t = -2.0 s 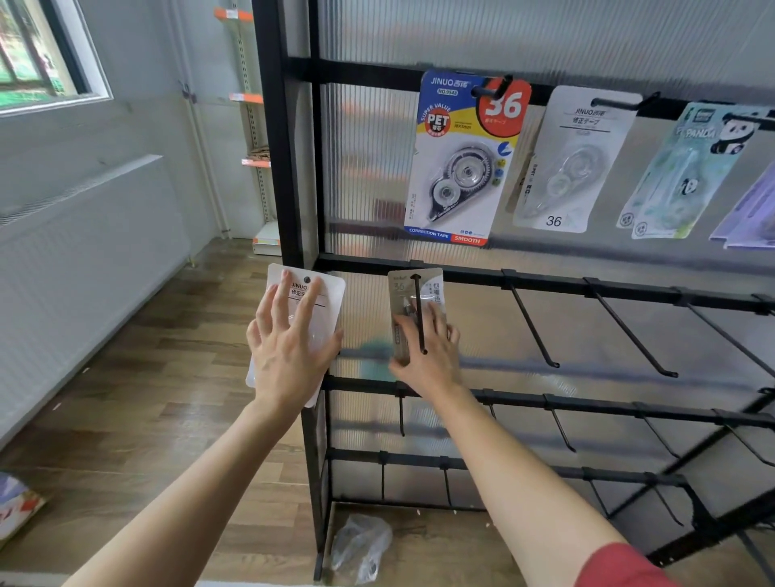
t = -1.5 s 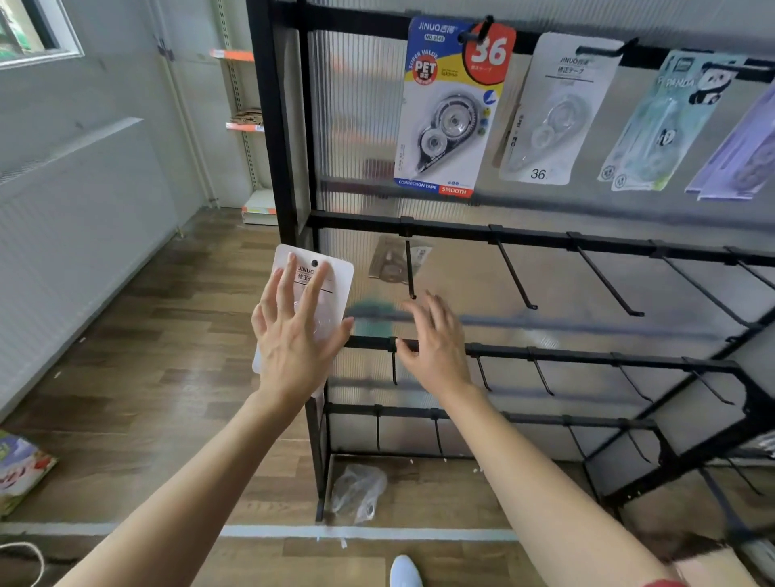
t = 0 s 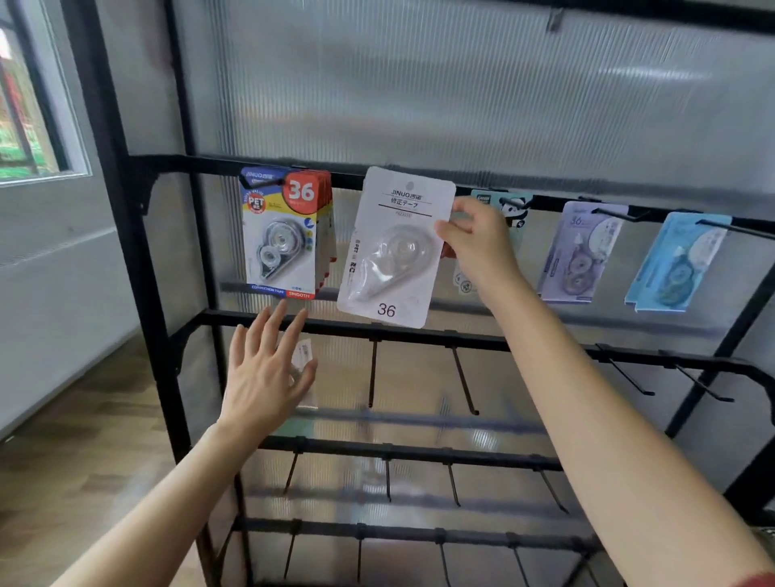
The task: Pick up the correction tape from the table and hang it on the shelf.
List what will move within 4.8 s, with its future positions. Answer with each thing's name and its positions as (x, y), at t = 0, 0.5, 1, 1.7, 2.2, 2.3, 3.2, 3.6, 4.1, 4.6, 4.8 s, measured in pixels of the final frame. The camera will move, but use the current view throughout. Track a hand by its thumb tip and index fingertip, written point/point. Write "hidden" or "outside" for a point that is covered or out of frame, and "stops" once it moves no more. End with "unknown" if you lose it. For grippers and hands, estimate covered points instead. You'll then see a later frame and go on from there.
left hand: (317, 357)/(301, 316) (316, 358)/(306, 321) (312, 359)/(306, 326) (277, 442)/(279, 384) outside/(171, 579) outside unknown
right hand: (438, 224)/(431, 213) (427, 226)/(421, 219) (425, 217)/(436, 209) (345, 415)/(370, 368) outside/(293, 547) outside unknown

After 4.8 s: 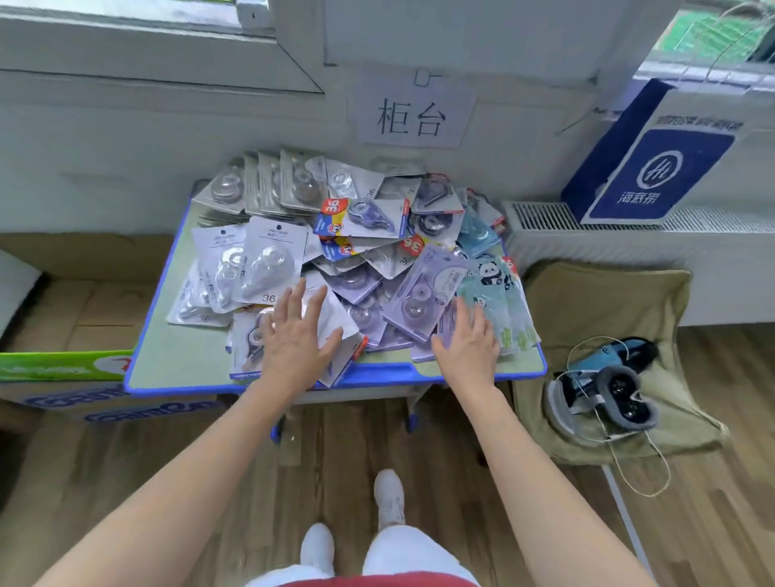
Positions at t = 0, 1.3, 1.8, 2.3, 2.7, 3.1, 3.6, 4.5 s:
white correction tape pack: (325, 315) (305, 330) (299, 396) outside outside outside hidden hidden
green panda correction tape pack: (490, 294) (500, 297) (493, 418) outside outside hidden hidden hidden
left hand: (336, 325)/(321, 285) (342, 329)/(320, 297) (340, 411)/(326, 362) outside/(563, 585) outside outside unknown
right hand: (435, 333)/(463, 295) (482, 322)/(508, 293) (465, 442)/(499, 408) outside outside unknown

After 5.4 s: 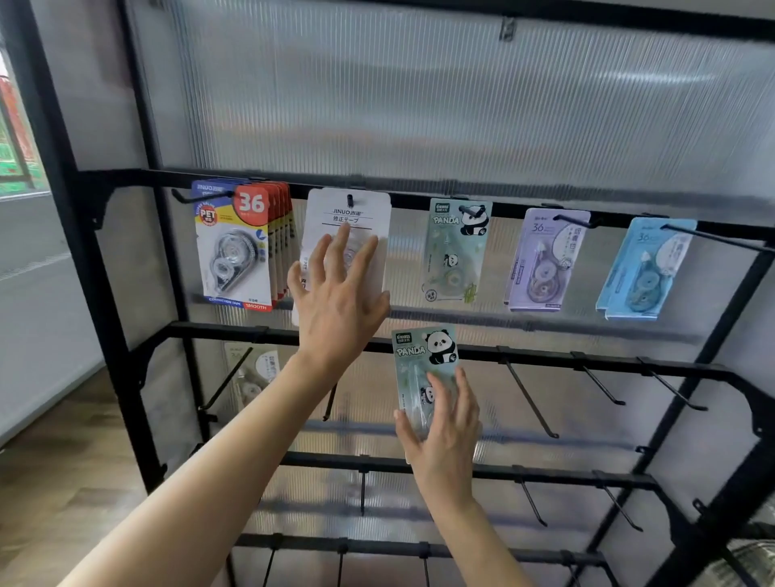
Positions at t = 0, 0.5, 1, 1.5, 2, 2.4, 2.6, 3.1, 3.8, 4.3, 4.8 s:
green panda correction tape pack: (427, 378) (426, 381) (450, 368) (489, 257) (476, 262) (457, 253) (457, 251) (457, 251) hidden hidden hidden
left hand: (381, 294)/(366, 239) (386, 284)/(372, 229) (380, 319)/(367, 266) (371, 378)/(362, 326) (375, 368)/(365, 319) (371, 370)/(363, 322) (372, 369)/(361, 322) (371, 402)/(367, 352) outside unknown
right hand: (398, 405)/(427, 381) (398, 405)/(427, 382) (419, 396)/(451, 365) (453, 288)/(489, 252) (447, 288)/(479, 251) (433, 281)/(460, 243) (432, 301)/(462, 246) (417, 416)/(445, 369) outside unknown

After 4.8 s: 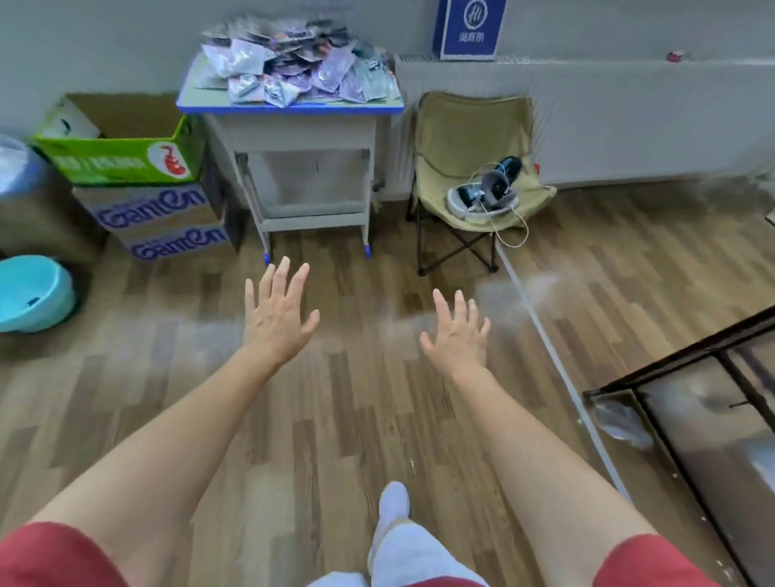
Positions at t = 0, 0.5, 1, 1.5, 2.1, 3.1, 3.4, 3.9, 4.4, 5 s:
white correction tape pack: (248, 57) (248, 57) (248, 57) (248, 57) (246, 64) (229, 55) (253, 79) (339, 155) (459, 237) (685, 268)
blue and red correction tape pack: hidden (291, 34) (291, 34) (291, 34) (289, 40) (298, 42) (324, 80) (415, 200) (542, 337) outside
left hand: (314, 308)/(301, 262) (251, 156)/(234, 125) (229, 68)/(215, 44) (240, 53)/(227, 31) (265, 69)/(250, 48) (251, 62)/(240, 38) (271, 90)/(269, 64) (351, 173)/(366, 143) (463, 264)/(495, 233) (698, 301)/(741, 260)
right hand: (424, 330)/(438, 288) (339, 174)/(347, 142) (294, 84)/(302, 57) (294, 48)/(302, 25) (292, 52)/(287, 32) (288, 58)/(307, 33) (308, 94)/(337, 73) (385, 204)/(431, 199) (497, 330)/(565, 342) (762, 388)/outside

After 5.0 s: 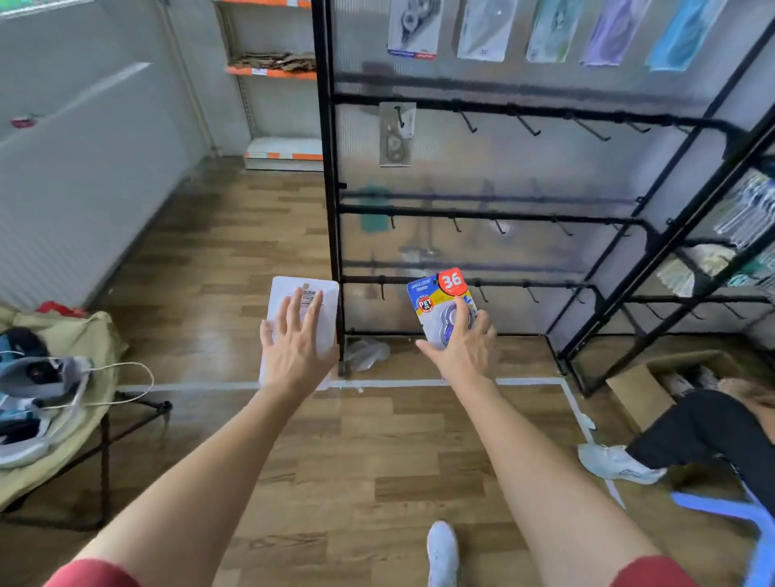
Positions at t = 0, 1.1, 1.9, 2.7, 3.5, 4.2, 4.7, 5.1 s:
white correction tape pack: (299, 332) (464, 82) outside (498, 5) stops
blue and red correction tape pack: (444, 309) (530, 116) (535, 98) (536, 95) (535, 97) (471, 15) outside outside
left hand: (335, 339)/(313, 290) (488, 99)/(481, 45) (527, 17)/outside (523, 24)/outside (511, 44)/outside (410, 48)/(399, 2) (387, 43)/outside (382, 47)/outside
right hand: (418, 339)/(463, 299) (503, 146)/(541, 117) (504, 128)/(543, 95) (505, 123)/(546, 91) (506, 121)/(540, 93) (438, 54)/(483, 8) (401, 12)/outside (388, 18)/outside

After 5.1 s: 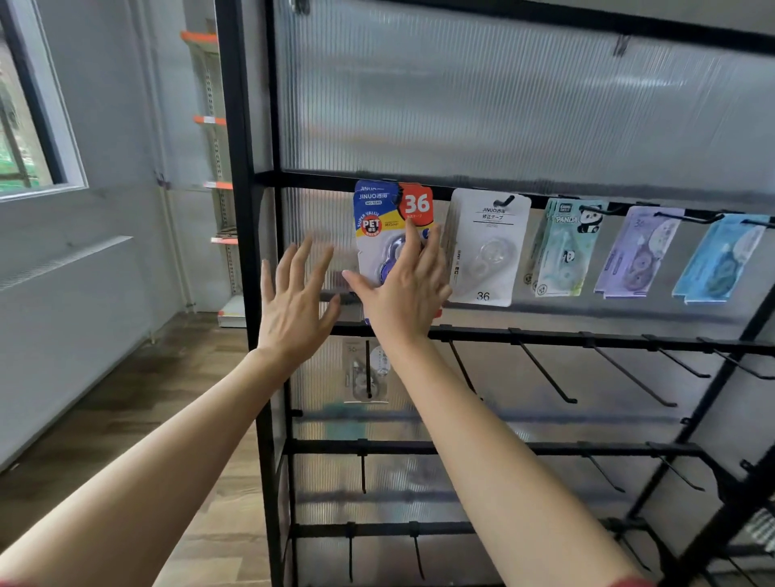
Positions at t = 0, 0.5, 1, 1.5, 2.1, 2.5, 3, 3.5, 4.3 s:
blue and red correction tape pack: (396, 246) (390, 244) (399, 262) hidden hidden hidden hidden hidden hidden
left hand: (337, 294)/(327, 242) (333, 318)/(323, 267) (333, 481)/(318, 418) outside unknown
right hand: (343, 268)/(412, 223) (350, 283)/(405, 229) (357, 502)/(379, 428) outside unknown

